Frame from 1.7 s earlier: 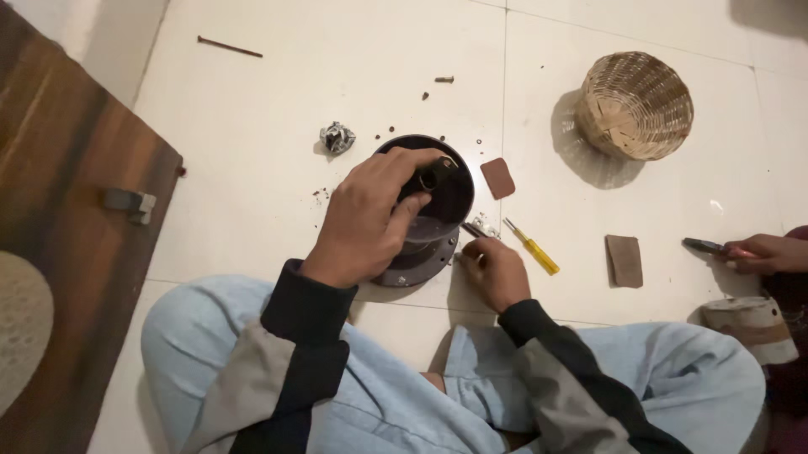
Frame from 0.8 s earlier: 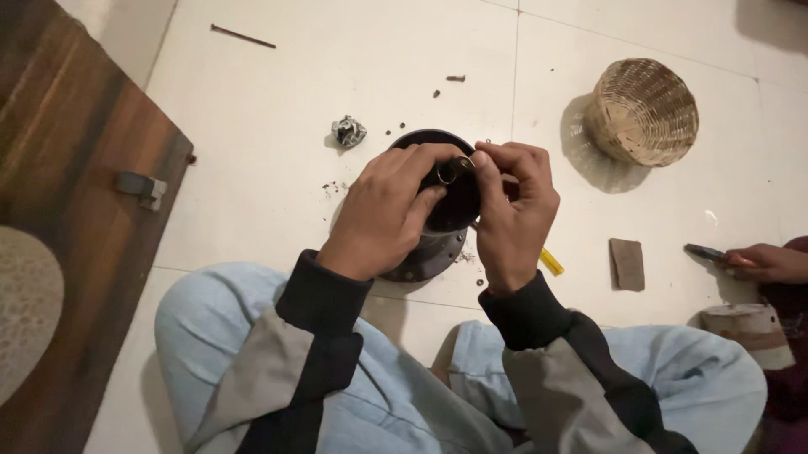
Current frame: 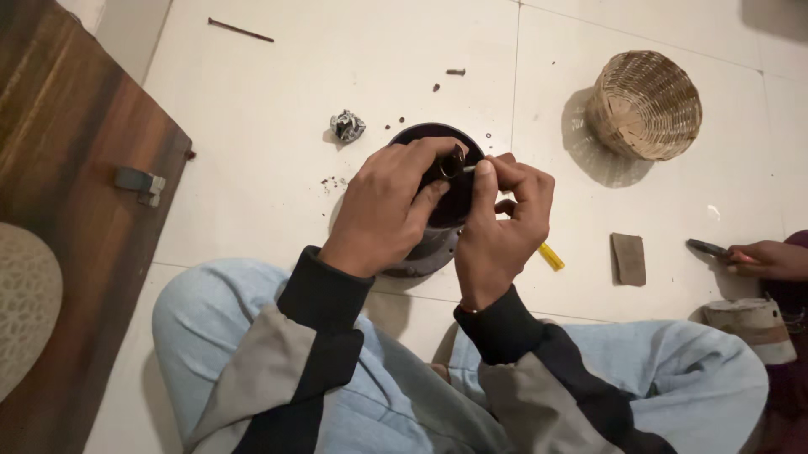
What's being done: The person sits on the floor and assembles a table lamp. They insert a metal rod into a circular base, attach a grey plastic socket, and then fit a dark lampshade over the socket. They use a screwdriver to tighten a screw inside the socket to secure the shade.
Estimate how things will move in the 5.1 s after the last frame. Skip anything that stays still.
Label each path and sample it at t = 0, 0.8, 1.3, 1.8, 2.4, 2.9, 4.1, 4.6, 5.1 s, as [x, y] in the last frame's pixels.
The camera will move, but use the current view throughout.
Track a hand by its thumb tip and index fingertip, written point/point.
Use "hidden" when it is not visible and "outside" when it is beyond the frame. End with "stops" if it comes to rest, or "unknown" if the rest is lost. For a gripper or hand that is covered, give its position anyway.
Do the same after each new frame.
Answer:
short silver bolt: [468, 169] [472, 165] [461, 169] [451, 167] [437, 177] [436, 175] [452, 169] hidden hidden
twisted metal bracket strip: [457, 155] [461, 151] [474, 155] [457, 144] [452, 155] [451, 153] [470, 145] [478, 149] [479, 150]
twisted metal bracket strip with holes: hidden hidden hidden hidden [496, 233] [488, 224] [466, 171] stops
left hand: [440, 186]/[452, 147] [447, 184]/[449, 142] [448, 184]/[459, 139] [451, 182]/[449, 122] [454, 186]/[438, 118] [454, 183]/[426, 99] [480, 187]/[420, 87] [467, 178]/[422, 86] [464, 175]/[424, 86]
right hand: [484, 166]/[484, 167] [476, 175]/[475, 168] [473, 177]/[477, 179] [468, 200]/[465, 174] [549, 203]/[543, 190] [495, 225]/[499, 221] [481, 177]/[498, 170] [451, 177]/[467, 180] [465, 175]/[484, 175]

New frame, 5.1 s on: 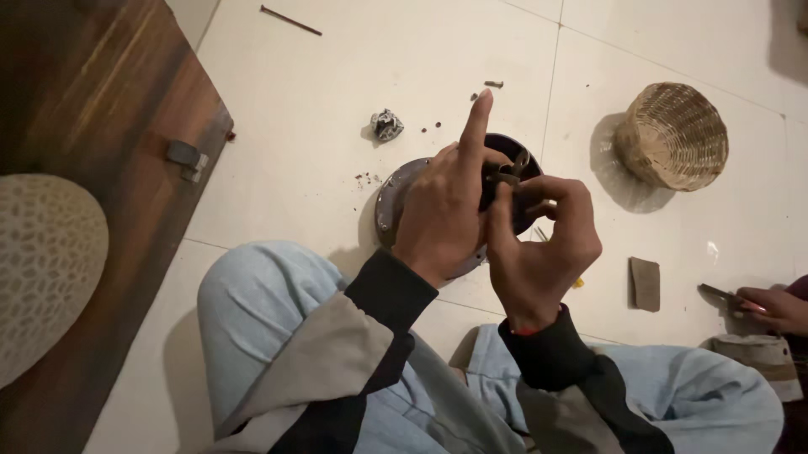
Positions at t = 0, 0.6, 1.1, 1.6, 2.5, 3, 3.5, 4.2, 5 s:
twisted metal bracket strip: [520, 161] [521, 164] hidden hidden [508, 161] [491, 157] [478, 157] [477, 164] [477, 169]
twisted metal bracket strip with holes: [508, 180] [511, 185] [511, 186] [512, 187] [508, 191] [510, 191] [503, 189] [493, 198] [501, 199]
left hand: [500, 184]/[477, 94] [505, 190]/[484, 97] [502, 192]/[491, 99] [506, 189]/[493, 98] [483, 197]/[492, 120] [469, 200]/[488, 120] [469, 195]/[478, 96] [464, 192]/[498, 139] [475, 194]/[496, 144]
right hand: [504, 184]/[524, 186] [506, 191]/[539, 149] [503, 191]/[528, 160] [504, 193]/[532, 159] [496, 196]/[531, 172] [491, 189]/[520, 159] [489, 191]/[503, 162] [478, 201]/[504, 171] [483, 207]/[502, 172]

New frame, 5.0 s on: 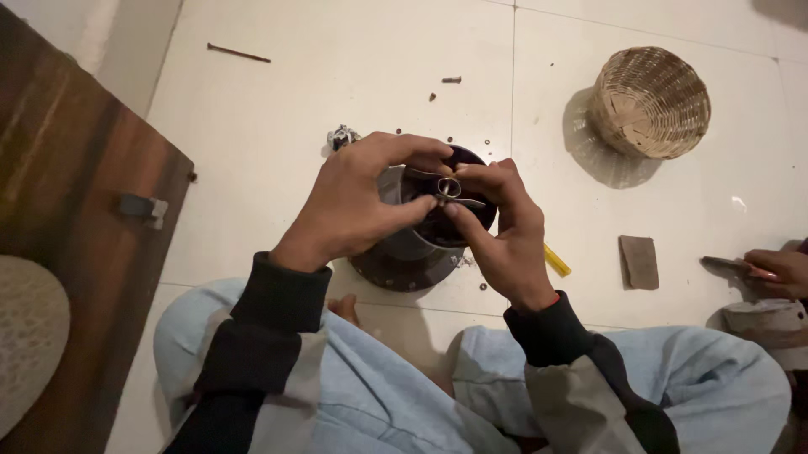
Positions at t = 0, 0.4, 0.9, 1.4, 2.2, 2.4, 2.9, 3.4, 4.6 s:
short silver bolt: [447, 188] [446, 188] [448, 190] [441, 192] [431, 173] stops
twisted metal bracket strip: [433, 174] [432, 173] [433, 175] [422, 181] [408, 173] stops
twisted metal bracket strip with holes: [460, 202] [459, 201] [460, 203] [456, 202] [451, 180] stops
left hand: [431, 201]/[445, 147] [428, 202]/[442, 153] [430, 204]/[445, 153] [426, 208]/[438, 158] [424, 191]/[423, 160] [424, 188]/[426, 156] stops
right hand: [449, 211]/[461, 172] [449, 210]/[456, 177] [451, 211]/[457, 179] [476, 212]/[493, 181] [491, 248]/[496, 240] [491, 250]/[495, 241] [492, 251]/[495, 240] [491, 252]/[495, 241] [511, 253]/[512, 242]

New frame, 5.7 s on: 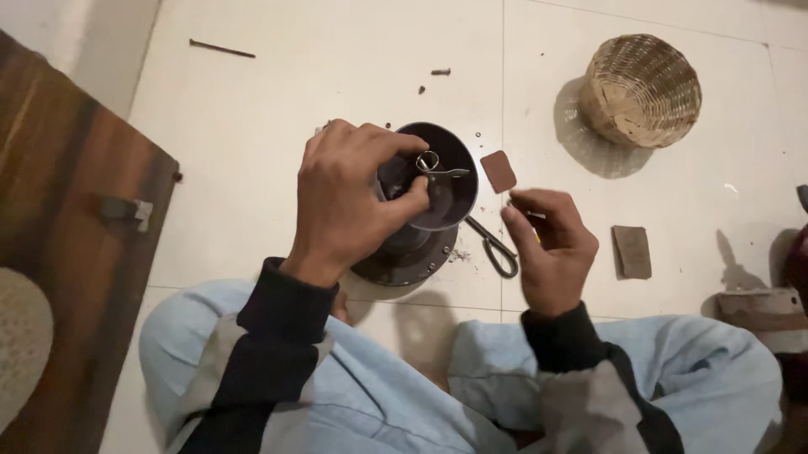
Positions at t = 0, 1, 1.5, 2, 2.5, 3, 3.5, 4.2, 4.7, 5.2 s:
small metal nut: [509, 203] [428, 178] [436, 180] [431, 180] [428, 184] [431, 182] [437, 179] [439, 177] [448, 181] [446, 180]
right hand: [508, 215]/[516, 199] [430, 190]/[440, 167] [441, 193]/[448, 178] [436, 190]/[444, 181] [428, 196]/[442, 180] [433, 193]/[446, 177] [439, 192]/[449, 176] [442, 189]/[446, 179] [465, 185]/[462, 188] [450, 190]/[457, 188]

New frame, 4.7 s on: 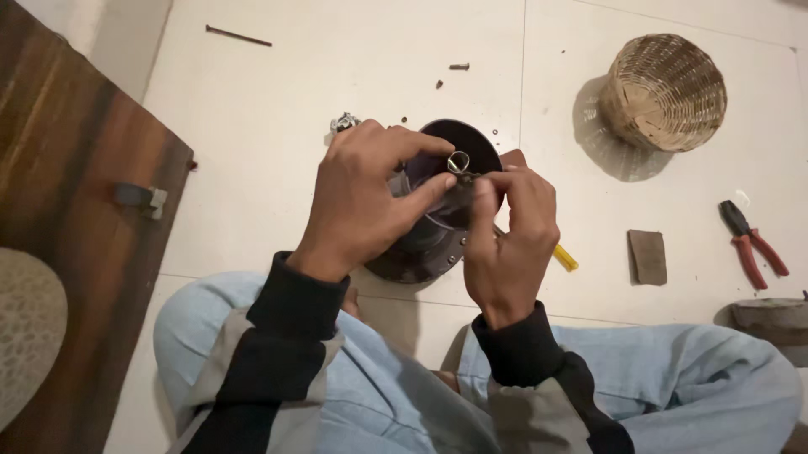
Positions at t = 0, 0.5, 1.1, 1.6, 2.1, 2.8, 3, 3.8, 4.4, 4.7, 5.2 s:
left hand: [449, 183]/[444, 154] [446, 180]/[440, 152] [449, 185]/[444, 150] [449, 188]/[446, 155] [449, 188]/[450, 152] [451, 186]/[451, 152] [452, 186]/[450, 152] [449, 186]/[448, 153] [431, 182]/[441, 150] [435, 167]/[442, 141] [458, 143]/[446, 132]
right hand: [484, 184]/[480, 186] [468, 189]/[476, 187] [467, 189]/[467, 189] [469, 184]/[468, 187] [475, 179]/[466, 181] [478, 194]/[474, 182] [475, 196]/[478, 183] [474, 182]/[473, 185] [488, 184]/[488, 163] [471, 174]/[469, 121] [469, 162]/[522, 90]

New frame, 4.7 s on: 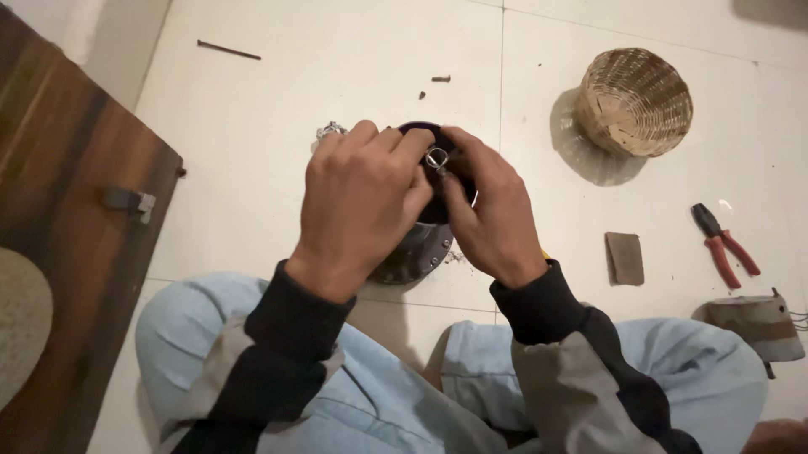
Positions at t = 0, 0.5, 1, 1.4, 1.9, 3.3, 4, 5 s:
dark metal lamp stand with cup and round base: [414, 208] [410, 210] [412, 207] [416, 204] [397, 201] [382, 204] [391, 203] [399, 209]
twisted metal bracket strip with holes: hidden hidden hidden [450, 158] [391, 144] [435, 214] hidden hidden
small dark cap nut: [422, 95] [422, 95] [422, 95] [422, 95] [422, 95] [421, 93] [466, 185] [451, 225]
left hand: [415, 170]/[421, 144] [436, 147]/[424, 136] [431, 176]/[430, 142] [455, 175]/[444, 152] [401, 155]/[386, 131] [430, 228]/[441, 199] [432, 154]/[403, 146] [411, 193]/[419, 154]
right hand: [451, 177]/[448, 127] [447, 165]/[493, 96] [468, 165]/[487, 118] [495, 184]/[488, 177] [476, 226]/[471, 221] [434, 107]/[428, 95] [473, 192]/[475, 191] [458, 234]/[454, 231]

